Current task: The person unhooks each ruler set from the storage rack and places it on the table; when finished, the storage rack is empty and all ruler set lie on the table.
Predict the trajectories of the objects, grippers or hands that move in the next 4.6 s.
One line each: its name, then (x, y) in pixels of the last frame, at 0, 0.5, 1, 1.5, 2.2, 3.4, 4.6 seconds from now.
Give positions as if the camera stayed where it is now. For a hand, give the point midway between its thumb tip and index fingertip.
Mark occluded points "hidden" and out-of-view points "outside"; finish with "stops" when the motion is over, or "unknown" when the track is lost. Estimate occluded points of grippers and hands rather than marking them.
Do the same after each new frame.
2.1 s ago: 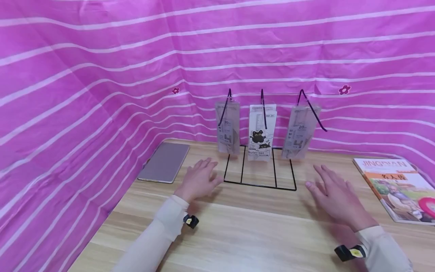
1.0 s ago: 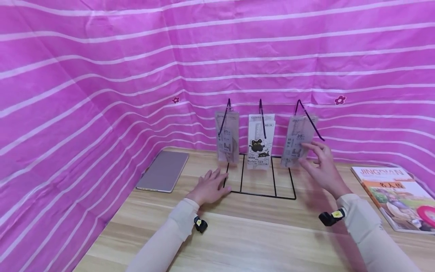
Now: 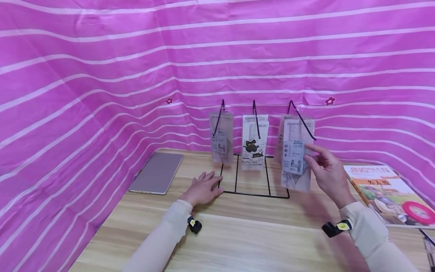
lavender ruler set packet: (298, 155) (313, 171) (325, 184) (337, 193) (342, 196) (332, 181) (330, 182)
pink ruler set packet: (280, 139) (280, 139) (280, 139) (280, 139) (280, 139) (280, 139) (289, 144)
right hand: (307, 152) (323, 165) (337, 182) (347, 183) (343, 182) (323, 182) (293, 150)

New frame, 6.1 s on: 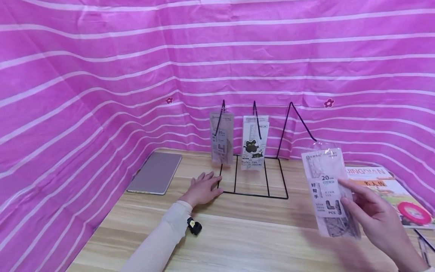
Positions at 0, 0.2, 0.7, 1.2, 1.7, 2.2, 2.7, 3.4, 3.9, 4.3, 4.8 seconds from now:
pink ruler set packet: (330, 192) (333, 198) (315, 193) (304, 188) (302, 188) (289, 181) stops
black cat ruler set packet: (254, 144) (254, 144) (254, 144) (254, 144) (254, 144) (254, 144) (254, 144) (251, 144) (256, 155) (264, 168) (268, 178)
right hand: (343, 191) (343, 194) (319, 185) (308, 182) (310, 184) (298, 190) (272, 182) (255, 155) (259, 156) (270, 167) (277, 178)

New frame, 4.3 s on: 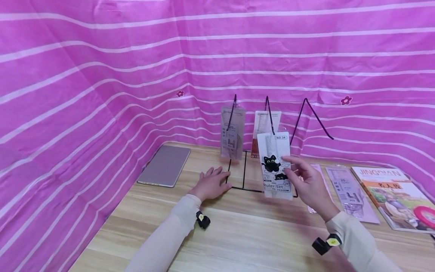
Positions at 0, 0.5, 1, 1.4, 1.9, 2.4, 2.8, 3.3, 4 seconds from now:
black cat ruler set packet: (275, 165) (281, 176) (299, 200) (328, 232) (357, 256) (355, 256) (355, 257) (346, 253) (346, 253)
right hand: (282, 164) (289, 177) (305, 194) (332, 221) (361, 252) (356, 256) (364, 258) (331, 225) (289, 176)

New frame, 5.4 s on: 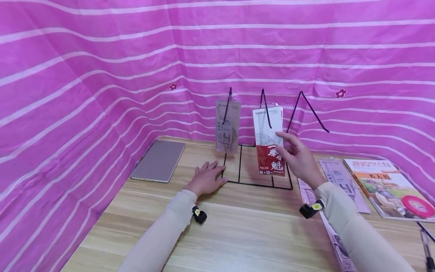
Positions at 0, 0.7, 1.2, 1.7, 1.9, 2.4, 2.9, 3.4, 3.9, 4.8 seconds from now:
red and white ruler set packet: (269, 142) (281, 173) (306, 202) (311, 235) (304, 237) (295, 233) stops
right hand: (275, 140) (291, 172) (314, 196) (315, 225) (307, 226) (299, 226) (299, 223) (297, 211) (285, 170) (232, 137)

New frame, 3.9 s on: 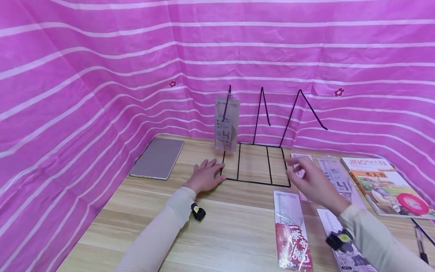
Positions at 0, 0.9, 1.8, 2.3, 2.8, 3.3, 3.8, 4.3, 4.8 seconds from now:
mauve ruler set packet: (227, 125) (227, 125) (239, 126) (246, 129) (248, 134) (251, 137) (249, 143) (251, 146) (258, 148)
right hand: (284, 168) (231, 135) (246, 127) (252, 124) (254, 128) (257, 130) (255, 134) (256, 138) (262, 139)

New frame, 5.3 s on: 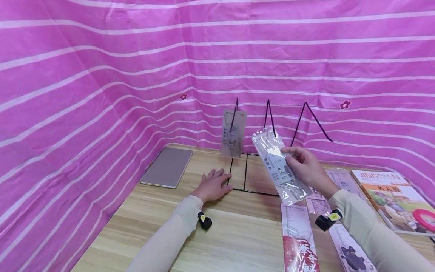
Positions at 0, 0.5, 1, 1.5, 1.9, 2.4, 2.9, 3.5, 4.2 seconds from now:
mauve ruler set packet: (281, 166) (294, 183) (289, 210) (269, 228) (258, 234) stops
right hand: (283, 154) (297, 171) (290, 197) (270, 218) (262, 225) (288, 195) (288, 190) stops

